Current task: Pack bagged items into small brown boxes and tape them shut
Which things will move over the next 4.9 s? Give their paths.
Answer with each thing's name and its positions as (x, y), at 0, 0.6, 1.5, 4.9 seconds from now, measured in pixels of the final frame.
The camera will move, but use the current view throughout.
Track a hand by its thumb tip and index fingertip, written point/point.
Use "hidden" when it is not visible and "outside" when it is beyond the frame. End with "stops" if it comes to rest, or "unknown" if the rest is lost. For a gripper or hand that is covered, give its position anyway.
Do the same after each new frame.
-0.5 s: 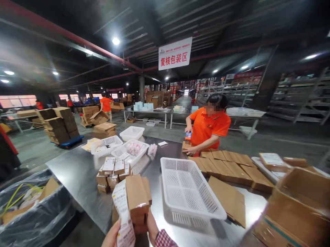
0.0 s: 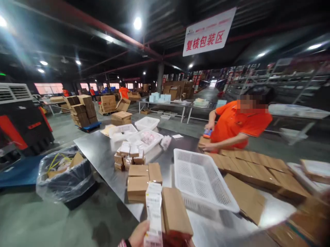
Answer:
strip of shipping labels: (154, 214) (146, 213) outside (134, 199)
left hand: (150, 218)/(153, 224) (143, 213)/(147, 217) outside (133, 184)/(134, 188)

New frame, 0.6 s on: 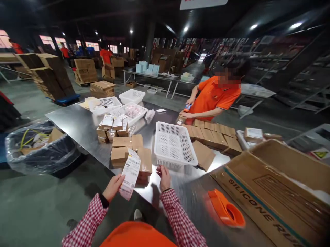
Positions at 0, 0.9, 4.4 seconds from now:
strip of shipping labels: (130, 174) (115, 224) (119, 165)
left hand: (126, 175)/(131, 177) (111, 213)/(116, 209) (118, 154)/(119, 157)
right hand: (158, 164)/(152, 165) (114, 212)/(112, 205) unknown

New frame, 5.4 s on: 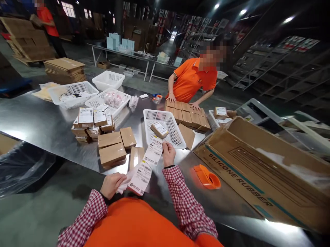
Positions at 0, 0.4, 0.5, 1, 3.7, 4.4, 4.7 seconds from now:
strip of shipping labels: (138, 180) (143, 193) (145, 189) (141, 191) hidden (122, 182) (130, 185)
small brown box: (136, 158) (136, 158) (136, 158) (136, 159) (163, 137) (157, 139) (157, 139)
white shipping label: (154, 151) (139, 159) (138, 159) (137, 159) hidden hidden hidden
left hand: (125, 177)/(127, 180) (133, 180)/(134, 181) (135, 180)/(136, 181) (134, 182)/(134, 185) unknown
right hand: (159, 145)/(158, 147) (140, 156)/(142, 152) (139, 157)/(140, 151) (140, 154)/(139, 155) (148, 145)/(144, 137) (125, 184)/(122, 178) (136, 180)/(134, 180)

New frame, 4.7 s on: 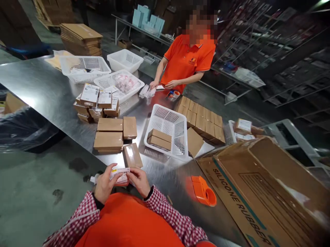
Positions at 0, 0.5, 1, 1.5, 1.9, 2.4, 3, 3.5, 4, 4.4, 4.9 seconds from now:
strip of shipping labels: (119, 176) (127, 185) (130, 186) (132, 182) (124, 173) (103, 165) (100, 167) (93, 169) (97, 167) (117, 155) (120, 161)
small brown box: (133, 156) (133, 156) (133, 156) (130, 157) (169, 123) (158, 131) (162, 129) stops
white shipping label: hidden (137, 152) (132, 155) (131, 155) (167, 127) hidden hidden hidden hidden hidden hidden
left hand: (119, 172)/(117, 165) (114, 182)/(112, 186) (132, 179)/(130, 178) (128, 180)/(127, 181) (115, 173)/(119, 173) (92, 165)/(98, 162) (98, 167)/(96, 155) (95, 162)/(97, 154) (99, 156)/(96, 161) (124, 143)/(123, 145) (128, 144)/(127, 146)
right hand: (127, 173)/(124, 173) (142, 146)/(142, 144) (133, 155)/(134, 147) unknown

